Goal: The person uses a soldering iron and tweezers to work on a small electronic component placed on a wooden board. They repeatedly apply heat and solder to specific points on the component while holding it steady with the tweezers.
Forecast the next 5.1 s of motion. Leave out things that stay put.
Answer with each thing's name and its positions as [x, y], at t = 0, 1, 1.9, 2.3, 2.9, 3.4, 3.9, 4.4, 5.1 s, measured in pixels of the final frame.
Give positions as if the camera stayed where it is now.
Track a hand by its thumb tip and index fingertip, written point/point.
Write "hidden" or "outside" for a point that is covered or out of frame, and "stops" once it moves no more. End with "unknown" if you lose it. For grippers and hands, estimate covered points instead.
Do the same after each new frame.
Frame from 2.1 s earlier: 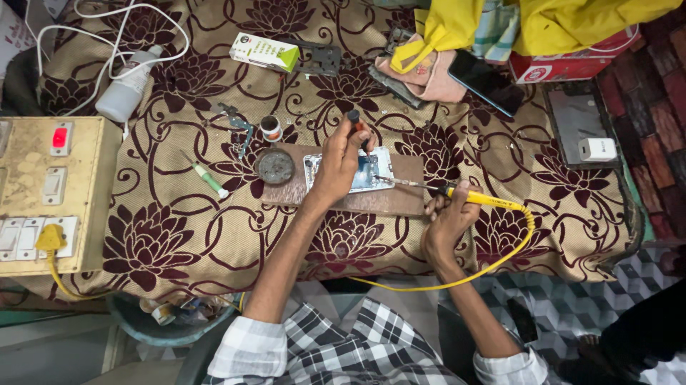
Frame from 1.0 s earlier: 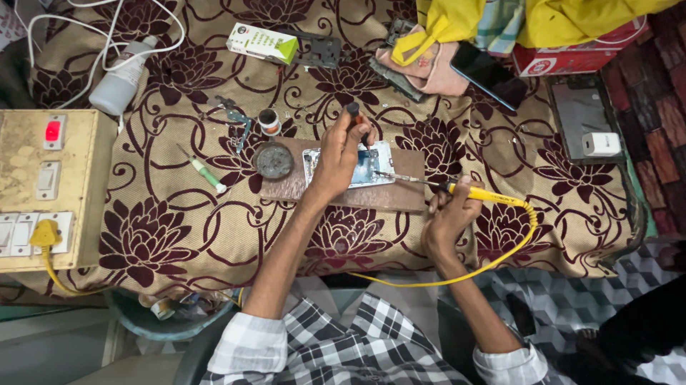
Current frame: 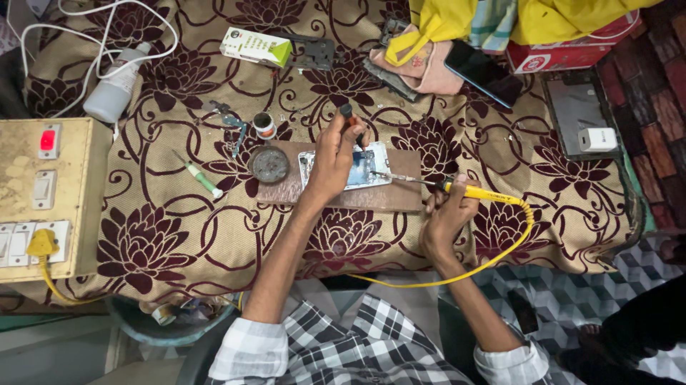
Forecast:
yellow soldering iron: [452, 188] [453, 187] [471, 190] [465, 187] [459, 185] stops
right hand: [461, 176]/[454, 187] [463, 174]/[455, 187] [481, 190]/[468, 188] [479, 178]/[468, 186] [466, 173]/[462, 185] stops

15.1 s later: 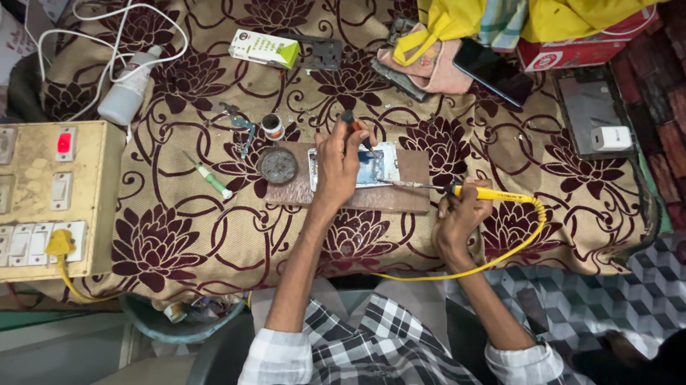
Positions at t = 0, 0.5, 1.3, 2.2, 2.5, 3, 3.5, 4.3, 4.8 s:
yellow soldering iron: [462, 191] [471, 188] [449, 191] [472, 183] [474, 184] [475, 187] [473, 195] stops
thin orange hand tool with black cap: [356, 126] [355, 127] [304, 155] [313, 175] [316, 179] [307, 172] stops
left hand: [361, 129]/[367, 129] [363, 124]/[370, 129] [308, 154]/[317, 153] [319, 169]/[326, 169] [321, 174]/[327, 175] [316, 170]/[325, 171] stops
right hand: [470, 182]/[470, 189] [490, 183]/[476, 177] [448, 189]/[447, 181] [502, 175]/[476, 209] [494, 172]/[477, 199] [487, 176]/[474, 186] [485, 183]/[479, 191] [491, 184]/[486, 191] [488, 183]/[485, 191]

